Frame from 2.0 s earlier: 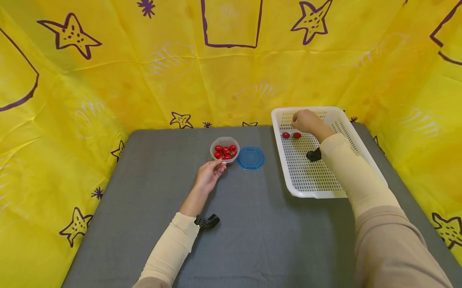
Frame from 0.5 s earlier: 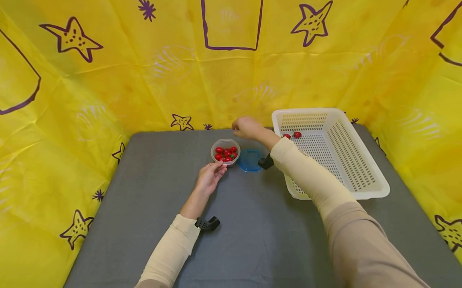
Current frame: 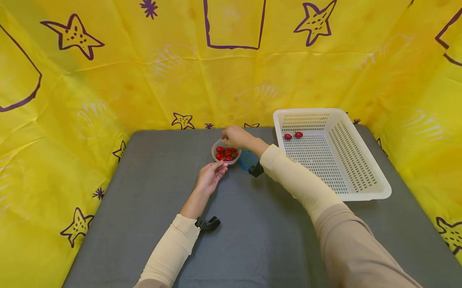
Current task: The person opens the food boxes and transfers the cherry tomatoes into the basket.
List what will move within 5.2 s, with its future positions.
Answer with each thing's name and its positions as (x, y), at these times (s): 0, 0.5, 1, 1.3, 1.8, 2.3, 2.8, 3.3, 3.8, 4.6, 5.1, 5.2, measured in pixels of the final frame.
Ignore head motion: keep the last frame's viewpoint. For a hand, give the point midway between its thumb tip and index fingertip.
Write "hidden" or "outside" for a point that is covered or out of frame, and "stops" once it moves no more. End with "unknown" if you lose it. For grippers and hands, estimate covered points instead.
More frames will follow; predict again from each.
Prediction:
red cherry tomato: (219, 149) (219, 149) (219, 148) (219, 148) (220, 148) (223, 141) (233, 128) (250, 118) (269, 108) (293, 112) (302, 123) (304, 125)
right hand: (219, 142) (215, 149) (215, 150) (215, 150) (215, 150) (217, 145) (226, 133) (244, 121) (265, 112) (289, 115) (299, 126) (301, 127)

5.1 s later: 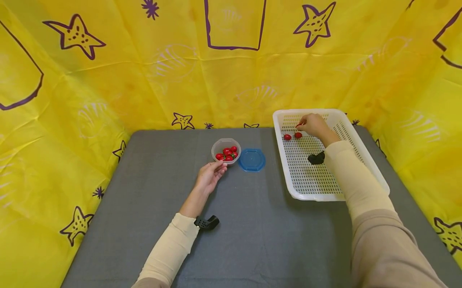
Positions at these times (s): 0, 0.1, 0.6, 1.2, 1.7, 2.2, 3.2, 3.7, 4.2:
red cherry tomato: (302, 123) (304, 125) (309, 131) (307, 134) stops
right hand: (298, 126) (301, 128) (306, 135) (305, 135) (299, 123) (281, 118) (250, 127) (239, 135) (231, 146)

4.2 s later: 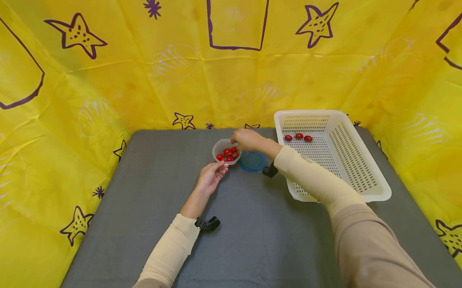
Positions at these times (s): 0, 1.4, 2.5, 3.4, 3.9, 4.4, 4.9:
red cherry tomato: (234, 150) (232, 150) (237, 140) (248, 131) (262, 123) (273, 121) (286, 123)
right hand: (232, 147) (230, 152) (232, 143) (244, 132) (259, 124) (270, 121) (284, 123)

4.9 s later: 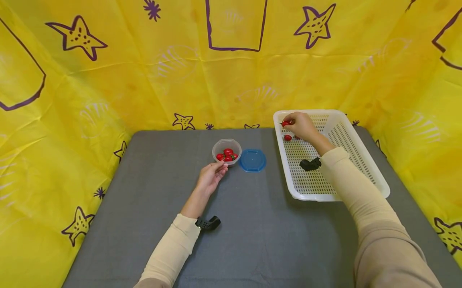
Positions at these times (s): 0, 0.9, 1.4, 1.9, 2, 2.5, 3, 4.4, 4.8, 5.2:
red cherry tomato: (285, 123) (305, 128) (315, 129) (317, 134) stops
right hand: (283, 123) (303, 128) (314, 132) (319, 137) (318, 137) (317, 137) (316, 130) (255, 124) (239, 135) (231, 145)

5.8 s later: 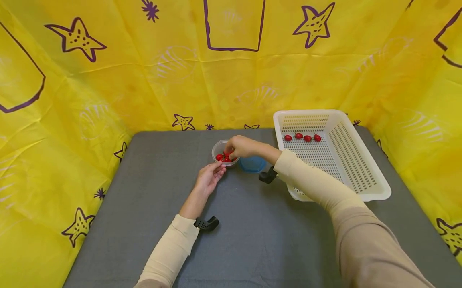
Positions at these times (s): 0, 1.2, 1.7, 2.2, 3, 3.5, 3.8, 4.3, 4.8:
red cherry tomato: hidden hidden hidden (230, 157) (233, 148) (241, 140) (247, 134) (262, 125) (277, 121)
right hand: (224, 157) (222, 164) (222, 163) (222, 160) (227, 150) (236, 142) (244, 137) (257, 128) (274, 123)

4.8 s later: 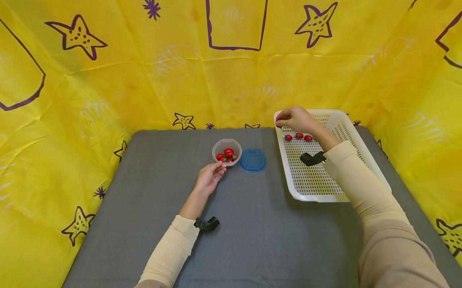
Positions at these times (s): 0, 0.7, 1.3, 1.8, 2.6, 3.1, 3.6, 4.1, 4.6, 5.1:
red cherry tomato: (279, 121) (291, 126) (289, 136) (288, 141) (288, 146) (289, 146) (289, 146) (289, 146) hidden hidden
right hand: (275, 123) (287, 127) (286, 138) (285, 144) (284, 144) (284, 131) (273, 126) (258, 131) (245, 138) (236, 145)

